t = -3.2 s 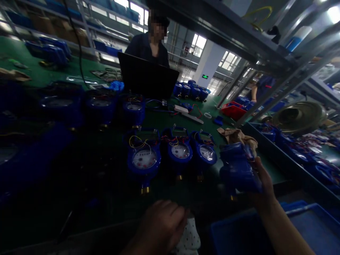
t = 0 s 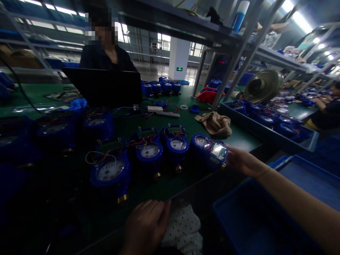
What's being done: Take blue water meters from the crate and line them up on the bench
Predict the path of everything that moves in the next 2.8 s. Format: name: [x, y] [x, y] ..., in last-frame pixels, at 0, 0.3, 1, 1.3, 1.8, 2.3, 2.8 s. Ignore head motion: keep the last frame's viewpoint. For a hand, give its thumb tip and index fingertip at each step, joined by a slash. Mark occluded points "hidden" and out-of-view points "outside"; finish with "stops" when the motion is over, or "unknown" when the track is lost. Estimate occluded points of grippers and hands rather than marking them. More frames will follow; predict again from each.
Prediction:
blue water meter: [209, 151] [208, 151] [213, 155] [216, 154] [217, 144] stops
left hand: [166, 203]/[163, 216] [167, 202]/[163, 213] [194, 183]/[198, 174] [210, 166]/[221, 153] [207, 154]/[205, 135] [204, 155]/[203, 137] [207, 152]/[207, 137]
right hand: [223, 147]/[221, 148] [222, 149]/[221, 151] [241, 168]/[227, 163] [222, 174]/[224, 167] [219, 160]/[239, 147] [218, 160]/[235, 152] [223, 167]/[242, 150]

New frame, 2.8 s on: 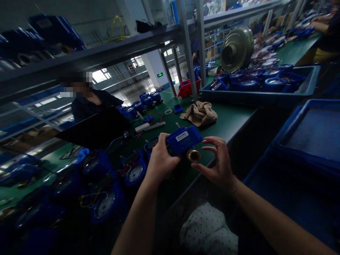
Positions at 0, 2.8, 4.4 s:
blue water meter: [184, 142] [144, 162] [159, 149]
left hand: [181, 153]/[174, 140] [183, 196]/[184, 181] [185, 207]/[188, 204]
right hand: [192, 164]/[205, 140] [190, 142]/[189, 140] [182, 132]/[180, 134]

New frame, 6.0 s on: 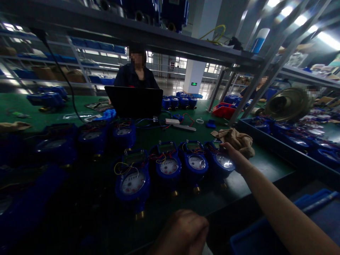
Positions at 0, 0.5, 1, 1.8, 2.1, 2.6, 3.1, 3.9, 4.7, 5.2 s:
blue water meter: [221, 159] [213, 161] stops
left hand: [202, 231]/[207, 231] [201, 233]/[205, 234] [203, 235]/[204, 235] [204, 236]/[204, 236] [204, 236]/[203, 235] [203, 235]/[202, 236] [206, 237]/[203, 235] [207, 237]/[205, 233] [207, 238]/[204, 231] unknown
right hand: [219, 144]/[215, 149] [207, 139]/[216, 132] [192, 142]/[197, 131] [189, 144]/[190, 136] [186, 153]/[190, 145] [186, 154]/[192, 146] [174, 154]/[170, 144] [163, 157]/[166, 143] [159, 162]/[157, 151] [122, 182]/[125, 156]

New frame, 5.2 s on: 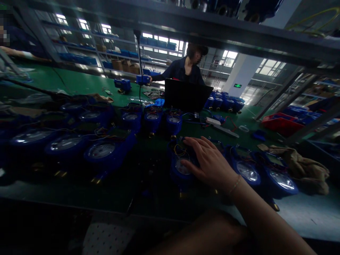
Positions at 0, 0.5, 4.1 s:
right hand: [181, 162]/[184, 141] [204, 169]/[206, 152] outside/[323, 214]

